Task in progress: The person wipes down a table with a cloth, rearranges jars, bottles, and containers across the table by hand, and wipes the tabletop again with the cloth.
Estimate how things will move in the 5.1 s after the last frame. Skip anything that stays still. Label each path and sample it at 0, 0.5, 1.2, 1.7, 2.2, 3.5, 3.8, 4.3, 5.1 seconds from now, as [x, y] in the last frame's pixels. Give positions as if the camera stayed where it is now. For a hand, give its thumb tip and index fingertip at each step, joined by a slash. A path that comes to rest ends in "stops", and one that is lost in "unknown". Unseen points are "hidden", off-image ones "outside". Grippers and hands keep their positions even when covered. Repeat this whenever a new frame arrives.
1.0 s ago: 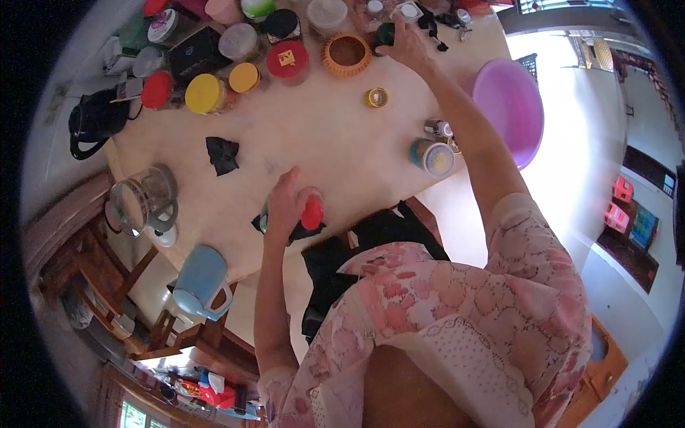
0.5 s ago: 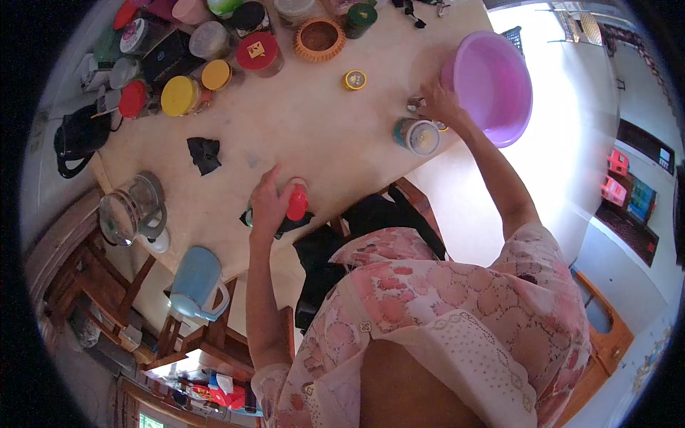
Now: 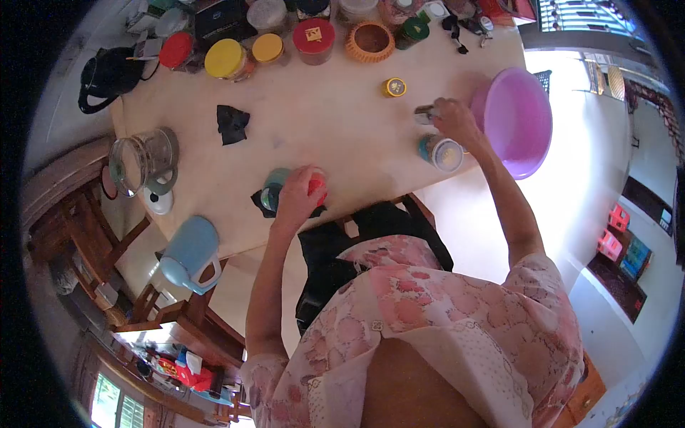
small bottle with white cap: [426, 113] [333, 63] [339, 61] stops
small jar with red lid: [316, 187] [317, 187] [284, 116] [268, 73] [259, 76] stops
blue jar with clear lid: [441, 152] [441, 152] [435, 148] [435, 149] [390, 136] [293, 81] stops
teal lidded cup: [275, 189] [275, 189] [275, 189] [275, 189] [275, 189] [233, 137] [215, 91] stops
yellow jar with dark gold lid: [461, 143] [461, 143] [461, 143] [461, 143] [461, 143] [461, 143] [461, 143] [454, 138] [329, 93]
left hand: [323, 190]/[313, 167] [326, 202]/[318, 173] [282, 116]/[279, 108] [267, 71]/[259, 66] [268, 83]/[239, 62] [240, 149]/[222, 132] [215, 97]/[202, 80] [217, 94]/[196, 71] [303, 174]/[287, 150]
right hand: [438, 117]/[441, 109] [338, 68]/[339, 52] [433, 155]/[438, 124] [438, 174]/[446, 136] [393, 155]/[391, 115] [335, 135]/[330, 105] [375, 151]/[377, 128] [447, 142]/[459, 127] [332, 103]/[330, 76]

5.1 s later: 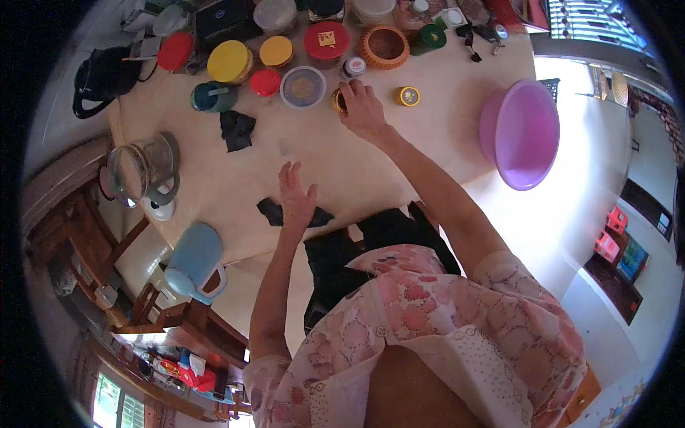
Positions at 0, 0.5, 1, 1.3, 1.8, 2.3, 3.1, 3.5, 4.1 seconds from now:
small yellow jar: [407, 96] [397, 99] [401, 74] stops
larger black cloth: [291, 215] [300, 214] [293, 202] [266, 162] [264, 183] [240, 166] [233, 226] [391, 147] [457, 92]
left hand: [313, 186]/[297, 162] [294, 216]/[285, 191] [276, 200]/[274, 194] [245, 155]/[237, 146] [270, 190]/[262, 171] [254, 257]/[238, 247] [256, 260]/[242, 245] [273, 246]/[258, 229] [326, 219]/[314, 191]
right hand: [344, 112]/[343, 85] [393, 108]/[400, 80] [397, 83]/[399, 61] [397, 94]/[408, 67] [289, 188]/[259, 175] [245, 168]/[231, 155] [241, 227]/[227, 222] [377, 153]/[394, 139] [447, 95]/[461, 82]

